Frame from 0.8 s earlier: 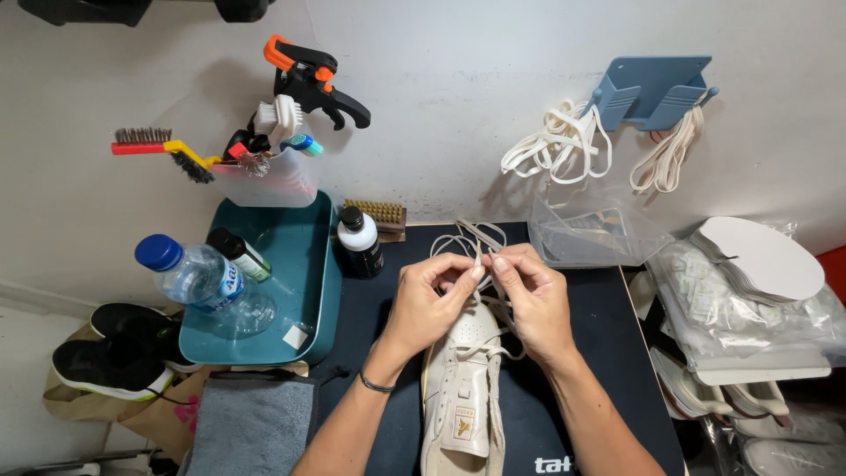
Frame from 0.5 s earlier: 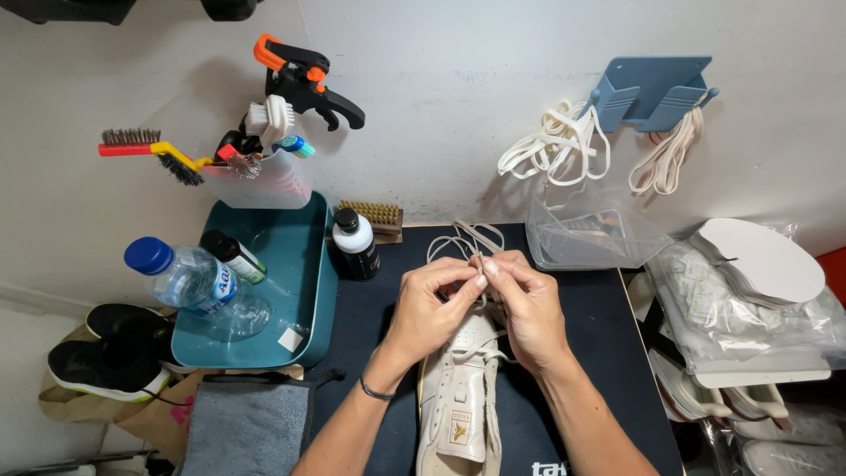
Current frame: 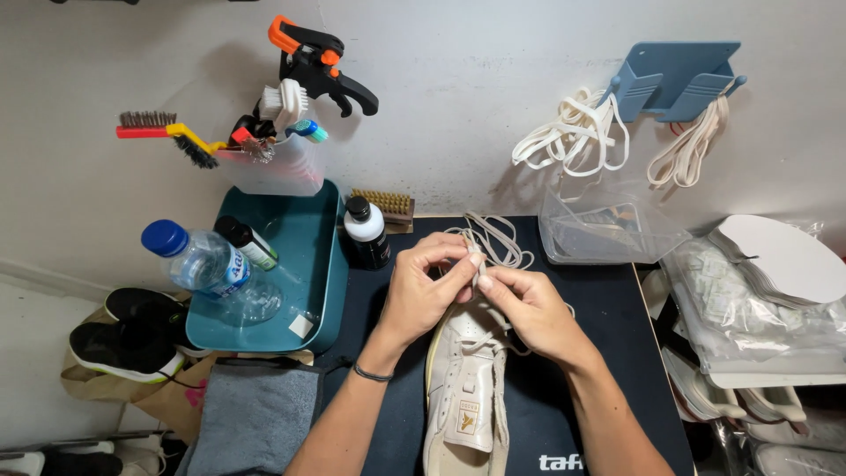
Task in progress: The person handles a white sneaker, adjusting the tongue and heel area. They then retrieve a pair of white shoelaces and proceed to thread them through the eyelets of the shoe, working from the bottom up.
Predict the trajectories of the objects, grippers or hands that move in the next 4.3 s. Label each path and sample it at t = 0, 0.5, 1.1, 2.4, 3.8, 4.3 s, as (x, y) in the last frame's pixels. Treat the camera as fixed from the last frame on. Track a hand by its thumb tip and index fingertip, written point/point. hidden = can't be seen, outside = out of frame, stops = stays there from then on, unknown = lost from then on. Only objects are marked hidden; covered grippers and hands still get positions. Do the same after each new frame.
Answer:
white shoelace: (481, 259) (486, 258) (493, 262) (500, 260) (500, 254) (508, 253)
left hand: (480, 258)/(483, 261) (477, 201)/(485, 199) (508, 257)/(510, 284) (502, 204)/(517, 222) (493, 196)/(515, 227) (517, 203)/(537, 232)
right hand: (477, 275)/(458, 272) (485, 282)/(474, 310) (493, 272)/(471, 291) (496, 275)/(480, 302) (501, 273)/(489, 306) (505, 268)/(492, 298)

